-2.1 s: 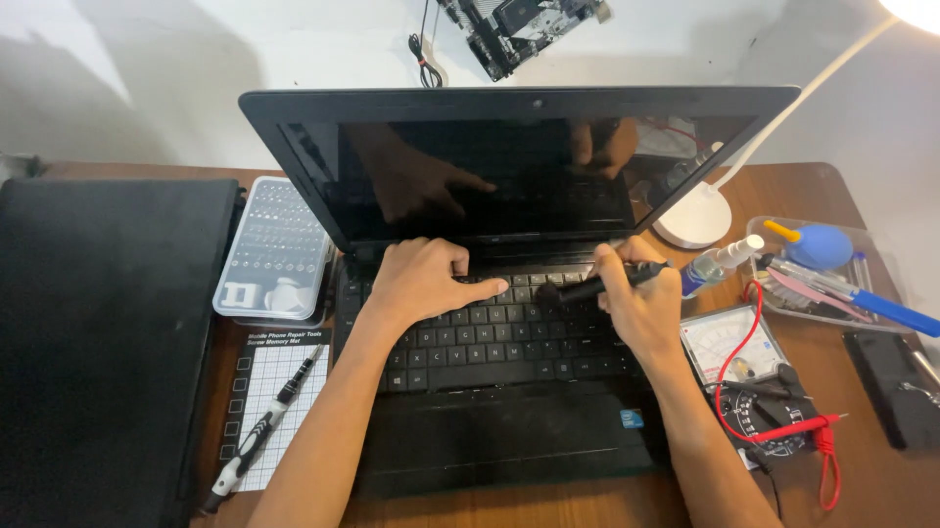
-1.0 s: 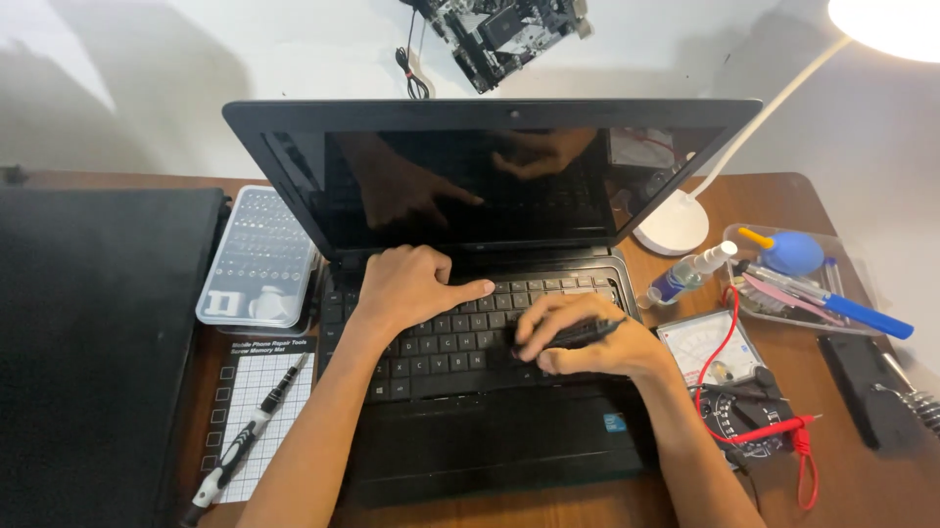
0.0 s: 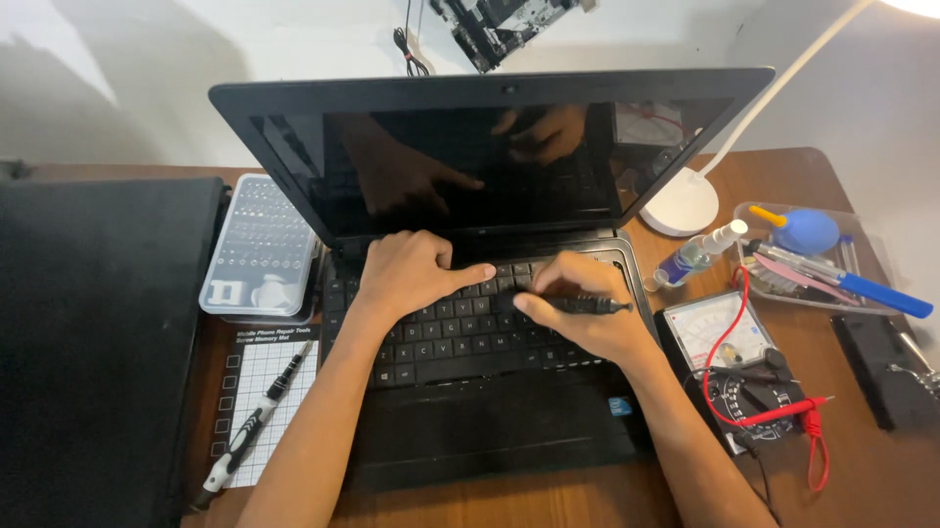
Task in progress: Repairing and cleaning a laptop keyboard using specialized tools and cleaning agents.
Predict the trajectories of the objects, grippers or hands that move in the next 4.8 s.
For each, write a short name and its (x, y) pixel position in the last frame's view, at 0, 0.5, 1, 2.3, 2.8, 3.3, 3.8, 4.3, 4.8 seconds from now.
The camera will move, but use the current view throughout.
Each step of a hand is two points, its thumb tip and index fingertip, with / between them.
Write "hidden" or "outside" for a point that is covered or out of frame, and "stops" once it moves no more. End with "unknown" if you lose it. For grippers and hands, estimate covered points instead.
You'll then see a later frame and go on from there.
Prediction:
black cleaning brush pen: (562, 304) (561, 284) (588, 279) (556, 282) (560, 291) (609, 279) (633, 279) (645, 268) (624, 306)
right hand: (509, 297)/(530, 299) (533, 278)/(534, 275) (557, 257)/(592, 270) (518, 278)/(549, 278) (551, 262)/(561, 286) (579, 237)/(586, 274) (633, 221)/(617, 277) (653, 209)/(632, 261) (588, 293)/(605, 340)

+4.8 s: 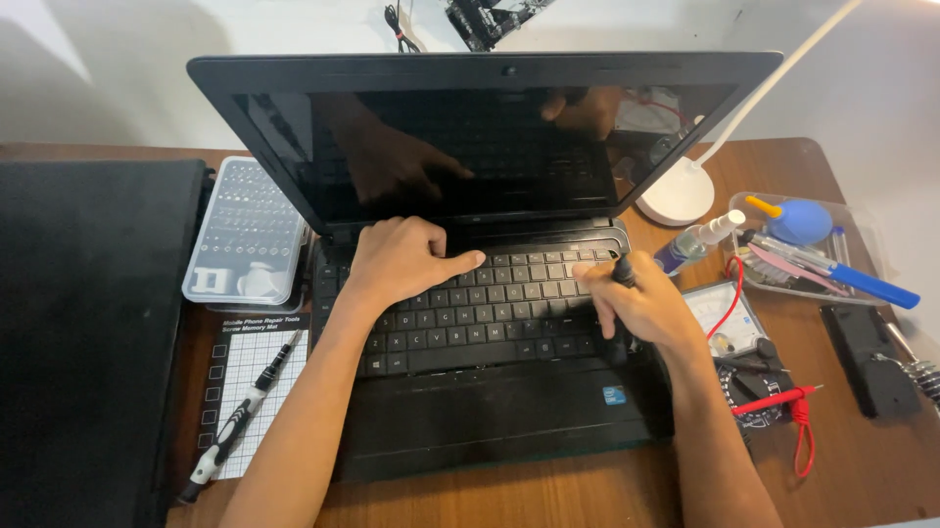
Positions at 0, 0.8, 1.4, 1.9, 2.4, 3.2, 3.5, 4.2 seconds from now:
black cleaning brush pen: (623, 296) (567, 297) (550, 300) (513, 292) (482, 288) (409, 291) (391, 290) (379, 306)
left hand: (483, 256)/(438, 275) (483, 257)/(439, 274) (476, 258)/(444, 271) (452, 252)/(458, 262) (439, 247)/(453, 267) (402, 222)/(412, 259) (405, 215)/(416, 262) (408, 214)/(412, 262)
right hand: (586, 283)/(604, 331) (545, 286)/(560, 298) (530, 304)/(542, 303) (486, 294)/(502, 305) (470, 248)/(465, 254) (414, 314)/(396, 282) (394, 305)/(374, 275) (389, 323)/(364, 294)

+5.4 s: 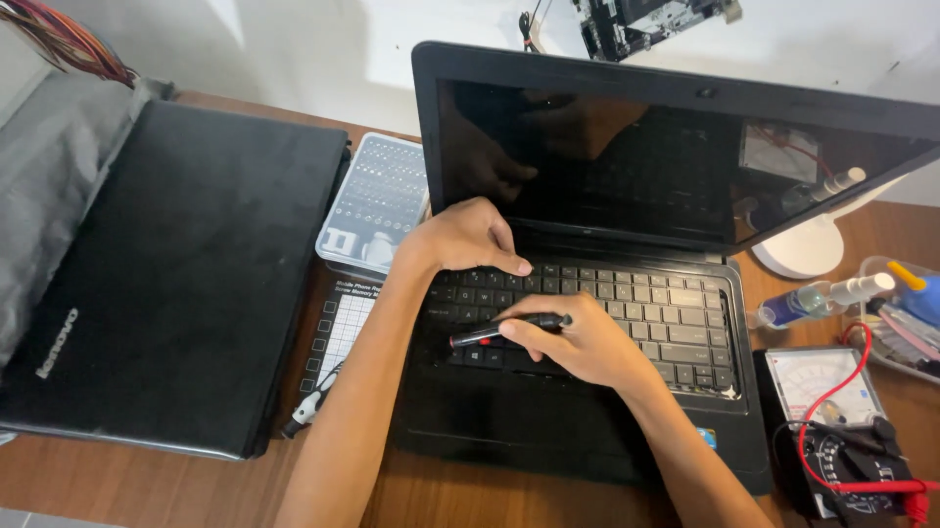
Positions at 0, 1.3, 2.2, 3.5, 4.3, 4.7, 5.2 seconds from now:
black cleaning brush pen: (499, 330) (540, 287) (546, 282) (542, 298) (550, 275) (576, 268) (605, 271)
left hand: (532, 272)/(521, 265) (533, 268)/(520, 265) (536, 214)/(519, 262) (539, 226)/(519, 261) (538, 225)/(520, 260) (541, 232)/(521, 261) (539, 264)/(517, 264)
right hand: (507, 326)/(495, 329) (539, 284)/(521, 269) (546, 290)/(533, 273) (539, 296)/(530, 292) (550, 276)/(547, 267) (570, 265)/(570, 264) (597, 255)/(605, 268)

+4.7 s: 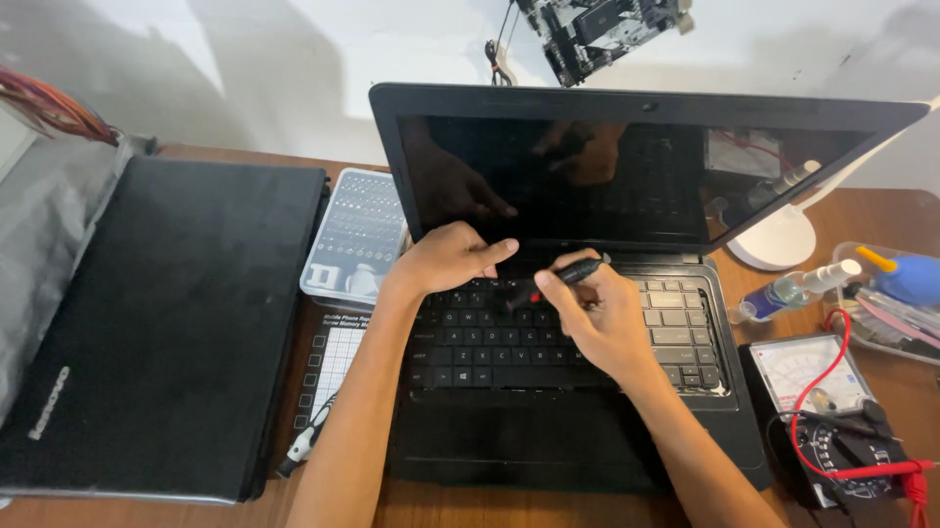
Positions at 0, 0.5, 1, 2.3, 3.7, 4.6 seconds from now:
black cleaning brush pen: (552, 282) (581, 282) (557, 314) (565, 302) (582, 281) (561, 318)
left hand: (518, 250)/(502, 279) (519, 281)/(499, 282) (517, 281)/(499, 284) (521, 281)/(499, 283) (519, 282)/(499, 282) (533, 263)/(495, 292)
right hand: (546, 280)/(546, 279) (572, 267)/(580, 280) (542, 307)/(543, 309) (550, 292)/(545, 303) (570, 268)/(574, 275) (534, 303)/(547, 308)

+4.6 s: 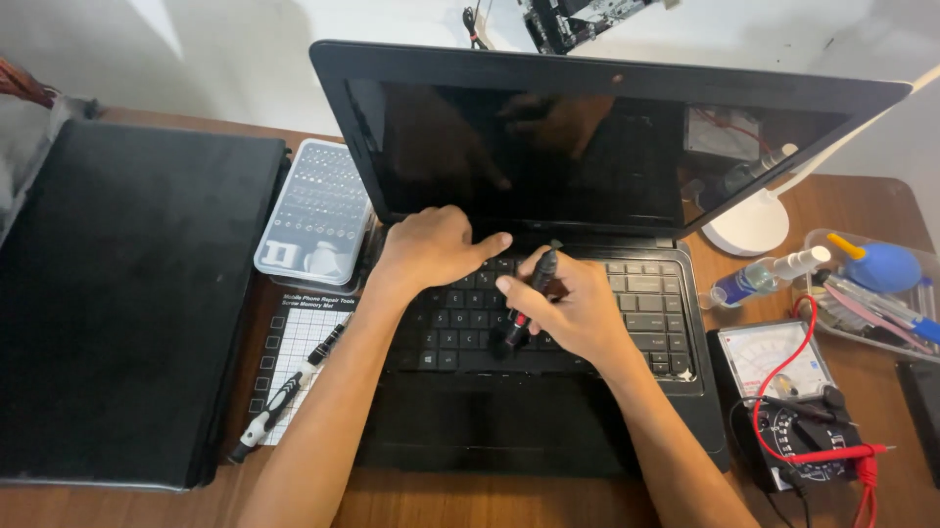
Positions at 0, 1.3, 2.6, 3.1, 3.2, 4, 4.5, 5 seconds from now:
black cleaning brush pen: (527, 301) (563, 262) (616, 281) (636, 282) (649, 285) (671, 282) (660, 287) (608, 294)
left hand: (504, 243)/(464, 273) (499, 241)/(468, 268) (516, 250)/(495, 272) (527, 247)/(484, 277) (531, 249)/(484, 276) stops
right hand: (500, 285)/(514, 290) (551, 237)/(558, 248) (618, 242)/(617, 274) (650, 225)/(633, 275) (654, 225)/(639, 277) (704, 218)/(677, 269) (682, 222)/(669, 273) (593, 258)/(602, 287)

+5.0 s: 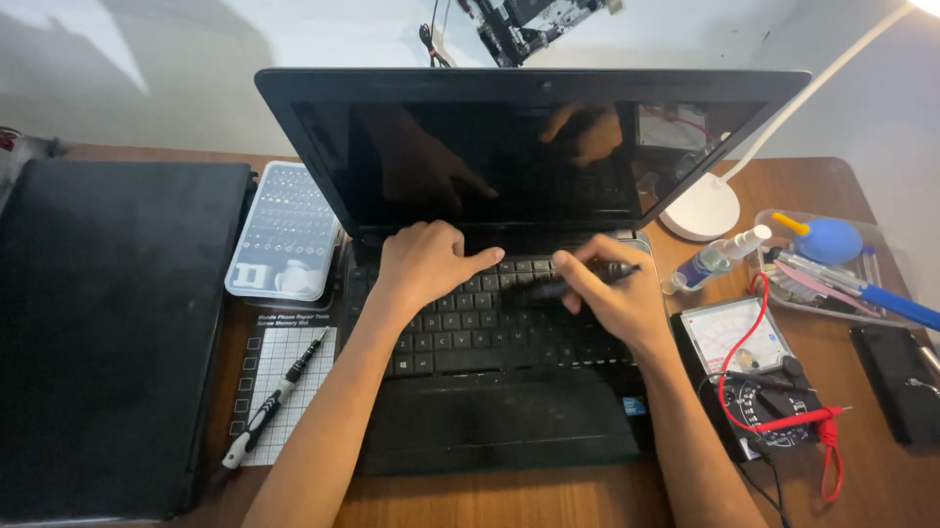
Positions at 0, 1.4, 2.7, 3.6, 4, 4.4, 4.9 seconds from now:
black cleaning brush pen: (570, 285) (547, 294) (521, 292) (531, 286) (535, 286) (532, 269) (534, 269)
left hand: (502, 252)/(453, 276) (484, 216)/(470, 264) (480, 217)/(464, 270) (481, 244)/(447, 292) (485, 253)/(456, 294) (484, 254)/(462, 265) (489, 257)/(463, 275)
right hand: (553, 252)/(564, 278) (526, 270)/(535, 284) (516, 298)/(511, 292) (530, 279)/(530, 293) (534, 271)/(538, 294) (537, 259)/(539, 262) (536, 264)/(538, 260)

